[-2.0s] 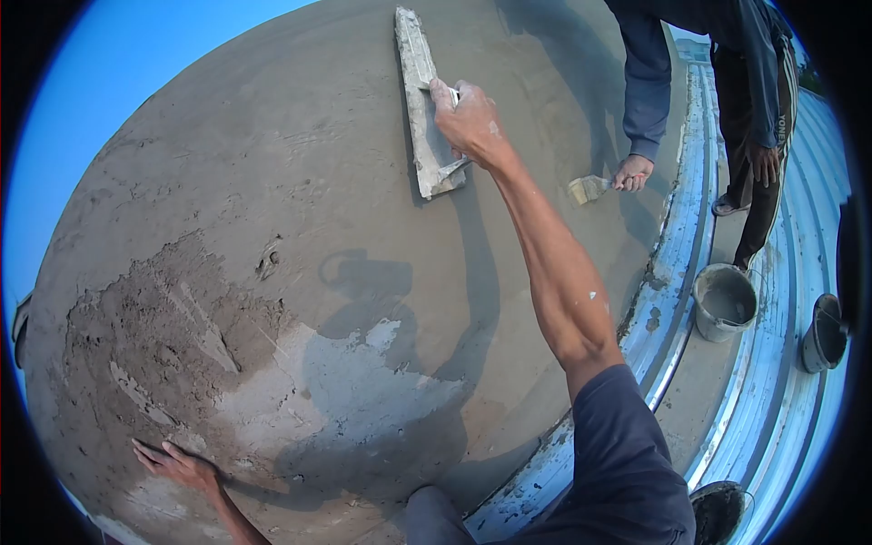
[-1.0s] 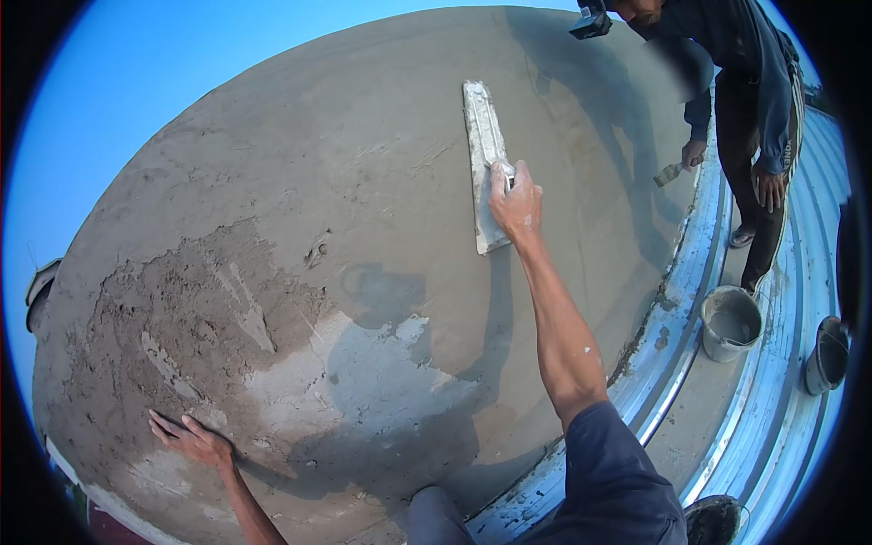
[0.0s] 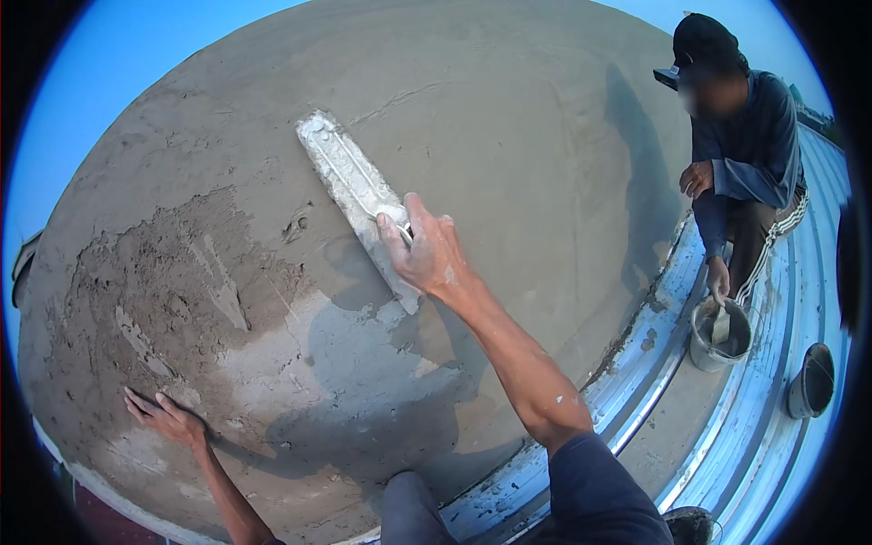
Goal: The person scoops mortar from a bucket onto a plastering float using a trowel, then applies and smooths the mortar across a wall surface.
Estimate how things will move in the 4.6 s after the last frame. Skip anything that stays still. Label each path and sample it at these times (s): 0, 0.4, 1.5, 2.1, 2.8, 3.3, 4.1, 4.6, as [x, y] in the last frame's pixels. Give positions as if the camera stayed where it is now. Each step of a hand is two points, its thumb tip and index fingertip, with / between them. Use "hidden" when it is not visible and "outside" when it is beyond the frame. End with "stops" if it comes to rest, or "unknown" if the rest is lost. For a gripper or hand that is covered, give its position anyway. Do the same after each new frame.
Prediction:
plastering float: [360, 207] [516, 210] [462, 350] [521, 420] [554, 478] [540, 469] [537, 478] [540, 476]
right hand: [388, 220]/[411, 223] [534, 213]/[524, 237] [482, 360]/[474, 374] [533, 426]/[515, 420] [592, 487]/[575, 494] outside outside outside

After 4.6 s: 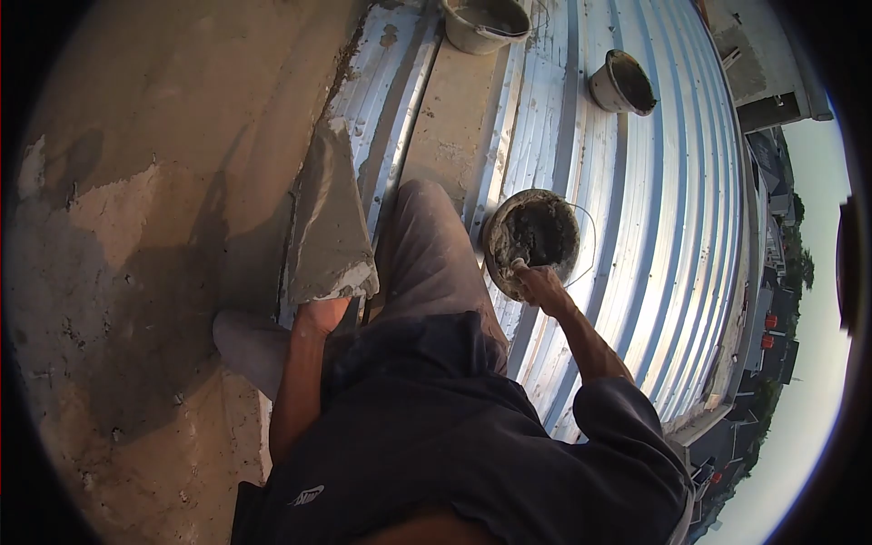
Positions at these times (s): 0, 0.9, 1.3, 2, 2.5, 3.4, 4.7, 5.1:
plastering float: [331, 221] [509, 202] [519, 178] [489, 188] [386, 159] [262, 78] [143, 85] [91, 170]
small mortar trowel with pale handle: [520, 268] [585, 252] [551, 212] [591, 239] [562, 275] [569, 270] stops
left hand: [311, 258]/[340, 249] [439, 254]/[454, 244] [496, 235]/[515, 229] [453, 213]/[477, 204] [369, 194]/[393, 172] [172, 327]/[193, 305] unknown
right hand: [520, 267]/[525, 290] [595, 313]/[578, 322] [539, 284]/[555, 266] [614, 285]/[601, 288] [559, 270]/[569, 275] [282, 70]/[255, 74] [162, 74]/[165, 102] [121, 156]/[122, 191]

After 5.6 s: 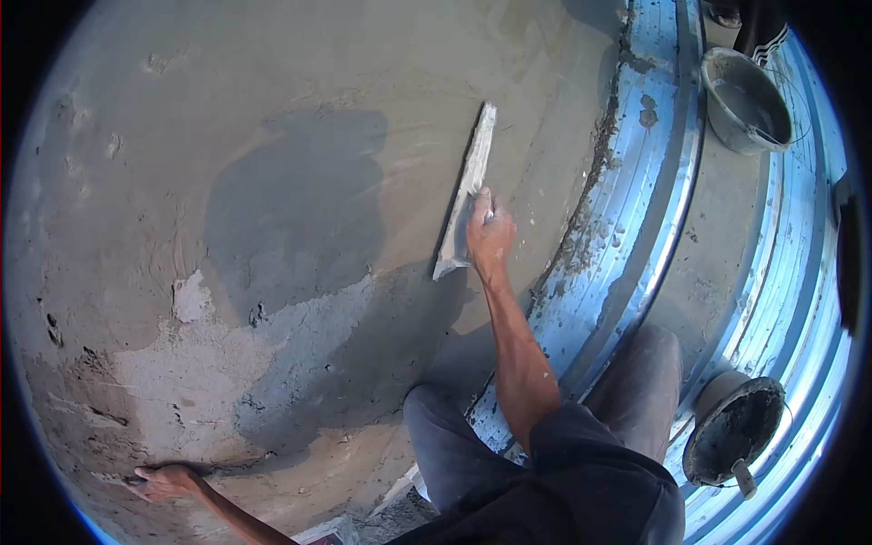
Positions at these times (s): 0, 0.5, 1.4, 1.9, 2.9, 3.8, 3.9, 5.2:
plastering float: [466, 191] [516, 172] [507, 191] [514, 199] [266, 270] [496, 199] [529, 176] [461, 197]
right hand: [485, 193]/[484, 212] [534, 167]/[528, 189] [523, 188]/[511, 203] [534, 195]/[525, 220] [316, 246]/[337, 267] [515, 200]/[512, 226] [549, 174]/[540, 198] [476, 199]/[483, 224]

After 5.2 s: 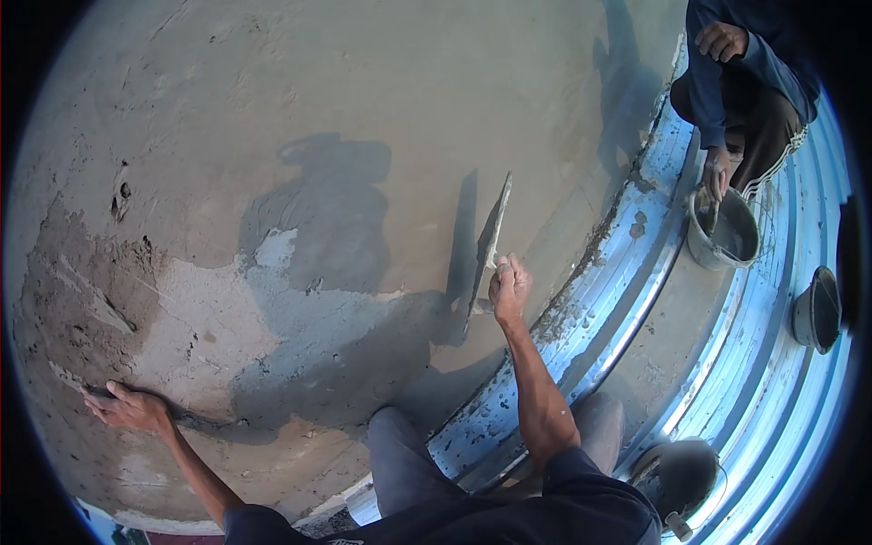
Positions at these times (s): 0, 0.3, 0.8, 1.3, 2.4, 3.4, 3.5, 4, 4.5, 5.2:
plastering float: [488, 253] [390, 306] [467, 272] [263, 225] [434, 132] outside outside [392, 71] [196, 48] outside
right hand: [498, 258]/[497, 278] [427, 300]/[437, 308] [486, 262]/[474, 286] [287, 231]/[319, 255] [457, 107]/[448, 140] outside outside [413, 58]/[419, 91] [207, 0]/[238, 14] outside

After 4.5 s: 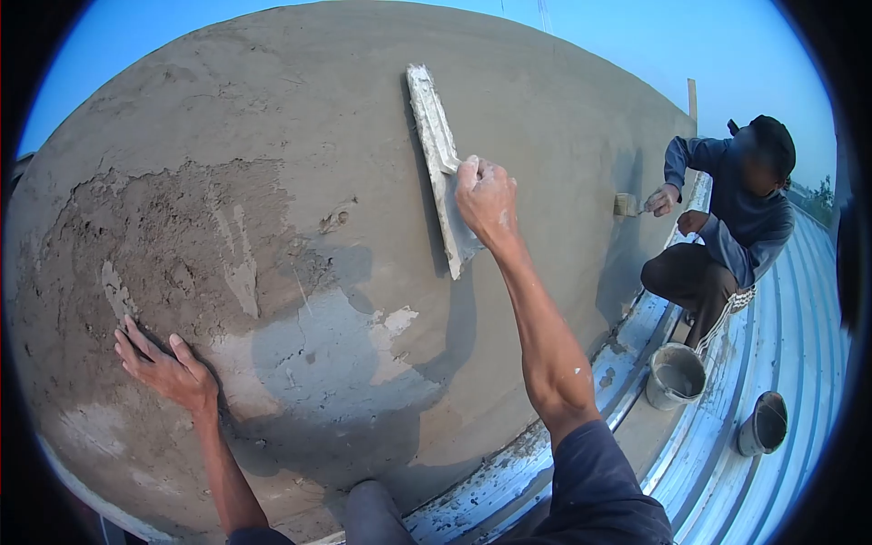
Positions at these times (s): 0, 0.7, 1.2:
plastering float: [440, 169] [526, 174] [518, 223]
right hand: [473, 154]/[469, 167] [546, 173]/[529, 189] [535, 225]/[525, 241]

